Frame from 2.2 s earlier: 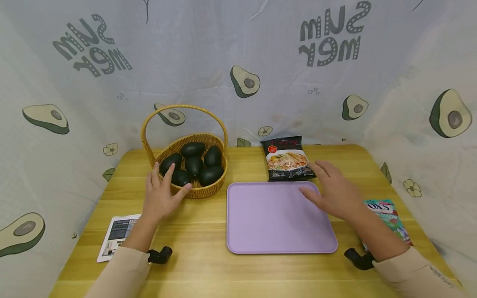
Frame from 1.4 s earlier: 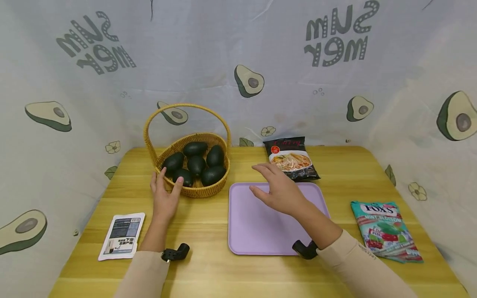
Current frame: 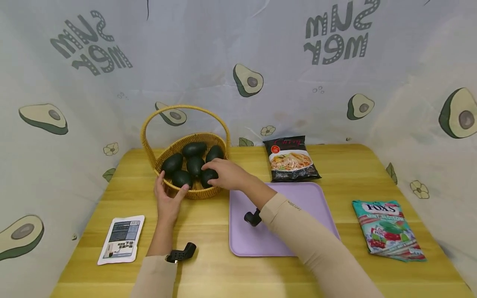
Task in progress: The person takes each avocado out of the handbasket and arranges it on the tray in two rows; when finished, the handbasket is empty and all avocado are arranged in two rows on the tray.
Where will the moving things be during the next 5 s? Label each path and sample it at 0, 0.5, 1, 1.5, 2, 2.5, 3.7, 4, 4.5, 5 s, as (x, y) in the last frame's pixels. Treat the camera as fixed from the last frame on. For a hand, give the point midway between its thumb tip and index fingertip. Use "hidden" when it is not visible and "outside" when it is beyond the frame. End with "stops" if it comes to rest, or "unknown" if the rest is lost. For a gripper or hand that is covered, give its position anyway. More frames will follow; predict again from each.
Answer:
dark green avocado: (209, 177) (206, 178) (206, 179) (205, 178) (205, 177) (205, 172) (239, 191) stops
right hand: (212, 177) (211, 178) (210, 180) (210, 180) (209, 176) (211, 170) (249, 180) (249, 181) (249, 182) (246, 186)

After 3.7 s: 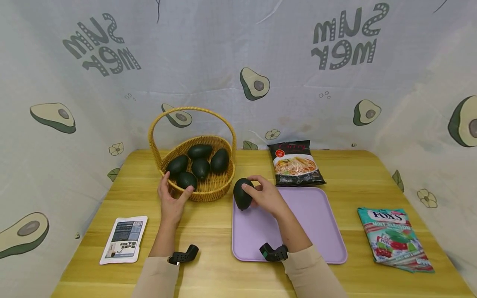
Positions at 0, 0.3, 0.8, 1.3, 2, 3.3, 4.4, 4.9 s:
right hand: (253, 183) (253, 185) (253, 185) (250, 189) (252, 188) (253, 179) (202, 170) (201, 169)

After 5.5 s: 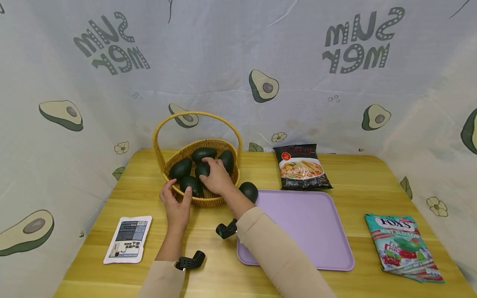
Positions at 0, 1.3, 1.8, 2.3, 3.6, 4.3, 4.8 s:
dark green avocado: (203, 171) (225, 183) (250, 184) (275, 188) (295, 200) stops
right hand: (209, 167) (233, 181) (259, 183) (284, 182) (302, 196) (303, 193) (308, 183)

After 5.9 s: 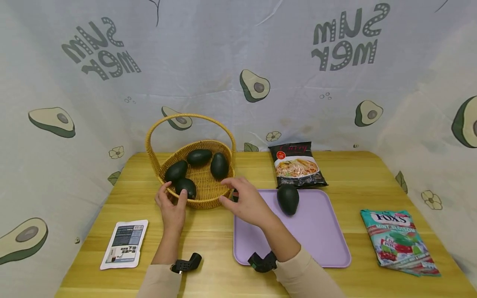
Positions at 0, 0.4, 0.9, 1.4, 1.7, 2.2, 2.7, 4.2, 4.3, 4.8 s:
dark green avocado: (186, 188) (186, 188) (186, 188) (186, 187) (187, 187) (190, 182) (194, 170) (265, 174) (272, 175) (303, 184)
right hand: (227, 192) (202, 178) (193, 175) (189, 180) (189, 182) (192, 176) (199, 163) (276, 168) (283, 169) (312, 176)

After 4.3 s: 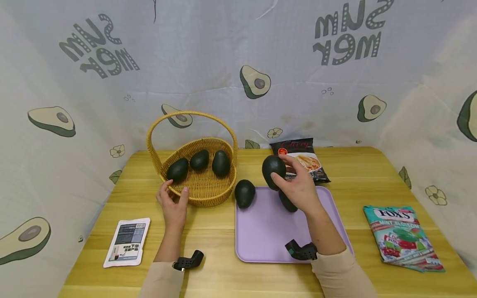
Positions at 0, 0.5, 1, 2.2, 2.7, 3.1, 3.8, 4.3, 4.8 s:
dark green avocado: (274, 172) (305, 181) (322, 192) (324, 194) stops
right hand: (284, 166) (314, 173) (331, 184) (333, 187) (333, 188) (332, 188) (332, 189) (333, 183) (318, 179)

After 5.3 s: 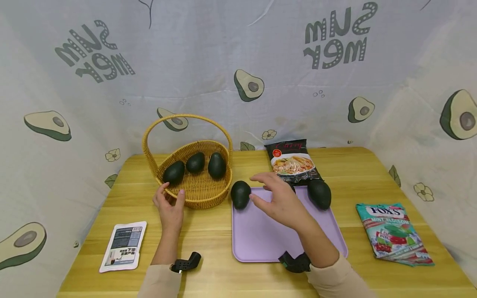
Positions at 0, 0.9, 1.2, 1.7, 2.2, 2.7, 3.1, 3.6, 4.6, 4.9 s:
dark green avocado: (217, 166) (217, 166) (214, 164) (205, 183) (202, 186) (201, 182) (211, 192) (228, 219) (244, 242) (246, 242)
right hand: (259, 189) (207, 157) (208, 155) (200, 176) (197, 183) (200, 176) (212, 187) (228, 216) (246, 241) (249, 239)

